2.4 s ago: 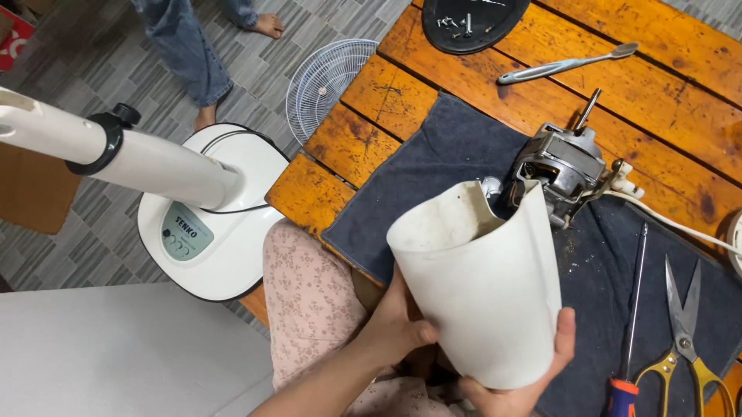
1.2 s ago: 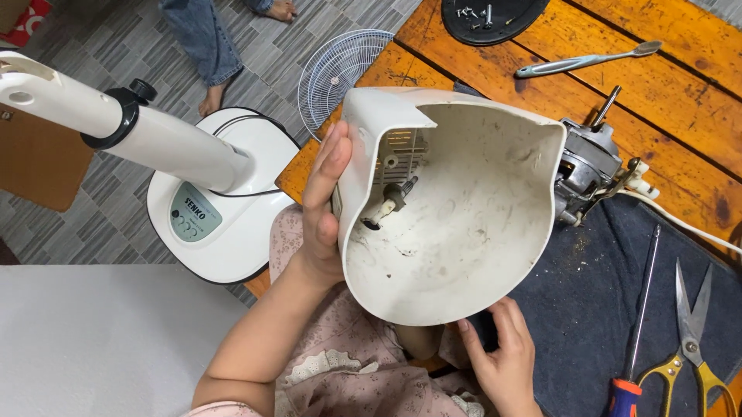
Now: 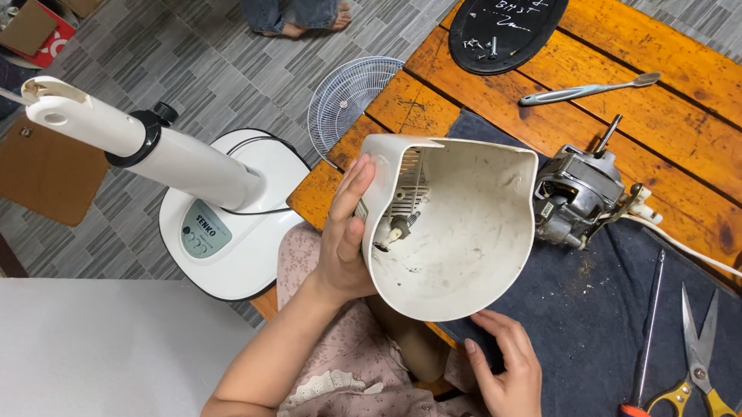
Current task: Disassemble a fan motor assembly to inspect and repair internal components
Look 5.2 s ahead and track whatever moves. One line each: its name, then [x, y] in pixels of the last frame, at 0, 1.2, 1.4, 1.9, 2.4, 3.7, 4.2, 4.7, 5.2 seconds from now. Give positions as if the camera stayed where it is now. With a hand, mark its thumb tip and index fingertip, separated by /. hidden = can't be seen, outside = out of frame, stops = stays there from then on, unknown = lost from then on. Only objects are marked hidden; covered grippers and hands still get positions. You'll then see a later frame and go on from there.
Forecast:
white plastic motor housing: [446, 226] [447, 225] [448, 224] [456, 226] [452, 229] [510, 299] [483, 265] [406, 180] [377, 177]
small gear shaft with white tip: [400, 227] [416, 226] [419, 231] [423, 236] [419, 228] hidden hidden [676, 305] [705, 313]
left hand: [426, 240]/[364, 227] [434, 240]/[378, 220] [435, 244]/[380, 216] [437, 246]/[391, 214] [425, 232]/[379, 225] [485, 333]/[529, 340] [454, 285]/[483, 278] [429, 244]/[367, 173] [405, 238]/[356, 192]
right hand: [469, 345]/[474, 323] [471, 348]/[473, 327] [471, 349]/[473, 326] [472, 349]/[473, 327] [475, 351]/[476, 329] [502, 307]/[504, 298] [505, 305]/[510, 301] [655, 324]/[674, 283] [697, 329]/[684, 289]

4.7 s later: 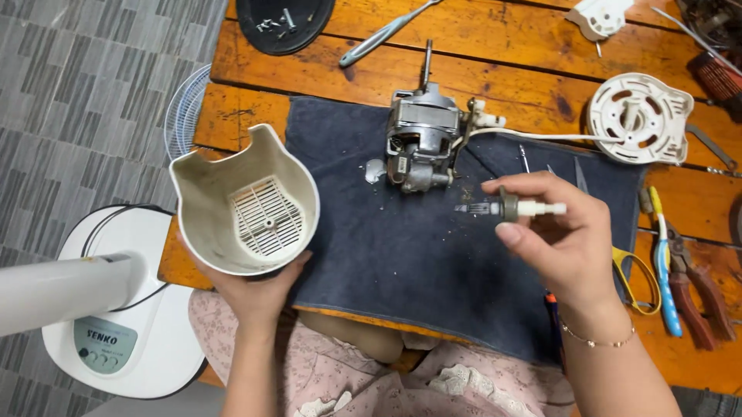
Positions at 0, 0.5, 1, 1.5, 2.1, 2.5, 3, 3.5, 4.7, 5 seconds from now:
white plastic motor housing: [246, 206] [229, 212] [273, 230] [300, 246] [234, 220] [231, 199] [234, 201] [233, 199] [223, 204] [230, 205]
small gear shaft with white tip: [510, 208] [528, 207] [532, 210] [527, 224] [585, 231] [650, 229] outside outside hidden hidden
left hand: [307, 253]/[197, 223] [292, 253]/[218, 236] [299, 256]/[258, 223] [247, 284]/[238, 242] [279, 258]/[255, 232] [289, 244]/[227, 223] [271, 244]/[217, 228] [276, 235]/[211, 226] [280, 252]/[224, 231] [283, 249]/[233, 224]
right hand: [503, 233]/[502, 190] [526, 226]/[509, 192] [531, 231]/[515, 195] [522, 239]/[511, 209] [580, 250]/[573, 221] [643, 244]/[649, 223] outside outside [504, 42]/[512, 48] unknown

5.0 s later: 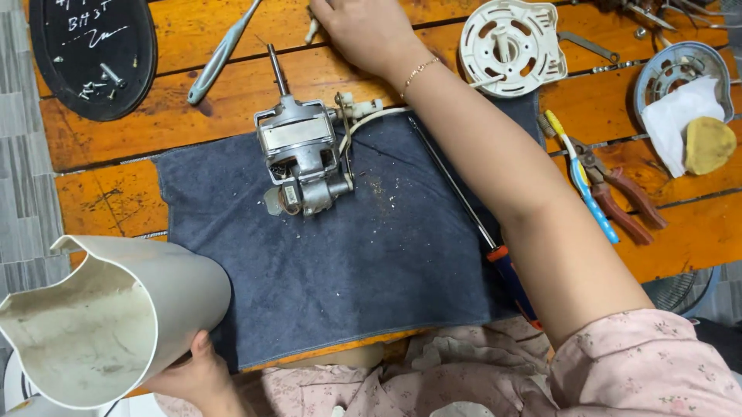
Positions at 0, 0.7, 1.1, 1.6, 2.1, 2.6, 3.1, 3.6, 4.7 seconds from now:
white plastic motor housing: [110, 319] [108, 299] [111, 303] [104, 308] [103, 312] [104, 311] [103, 313] [102, 316] [112, 319]
round white slotted motor cover plate: [510, 49] [487, 45] [495, 38] [492, 39] [483, 13] [445, 6] [443, 18] [426, 9] [436, 22]
left hand: [200, 332]/[129, 333] [189, 324]/[122, 332] [193, 322]/[113, 338] [191, 325]/[101, 352] [196, 321]/[107, 343] [199, 324]/[110, 341] [198, 324]/[109, 339] [199, 323]/[108, 340] [208, 328]/[128, 335]

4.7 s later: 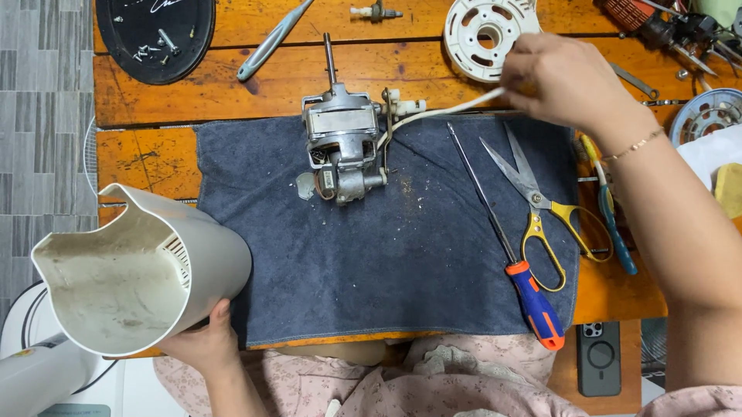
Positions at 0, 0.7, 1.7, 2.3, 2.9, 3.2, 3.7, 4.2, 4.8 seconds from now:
small gear shaft with white tip: [376, 13] [376, 13] [376, 13] [370, 11] [371, 8] outside outside outside outside
round white slotted motor cover plate: [489, 37] [487, 34] [466, 12] [452, 5] stops
left hand: [225, 297]/[150, 291] [228, 302]/[155, 296] [221, 298]/[148, 289] [226, 294]/[151, 289] [227, 294]/[144, 293] [224, 294]/[141, 294] stops
right hand: [511, 97]/[516, 87] outside [475, 65]/outside [389, 20]/[399, 2] [383, 21]/[389, 6] outside outside outside outside

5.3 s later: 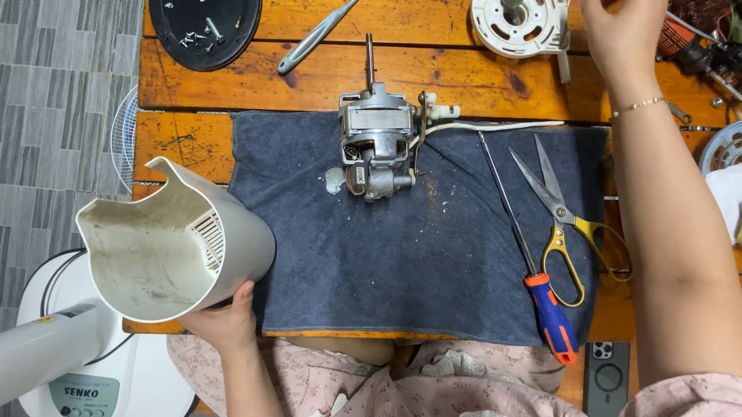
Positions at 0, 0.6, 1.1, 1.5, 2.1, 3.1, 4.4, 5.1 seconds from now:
small white plastic knob: [563, 67] [564, 61] [597, 27] [542, 8] [528, 10] [521, 21] stops
right hand: outside [563, 69]/[578, 68] [601, 37]/[610, 16] [542, 4]/[555, 1] [531, 3]/[540, 7] [503, 64]/[502, 58] [466, 148]/[469, 130] [467, 149]/[469, 133]

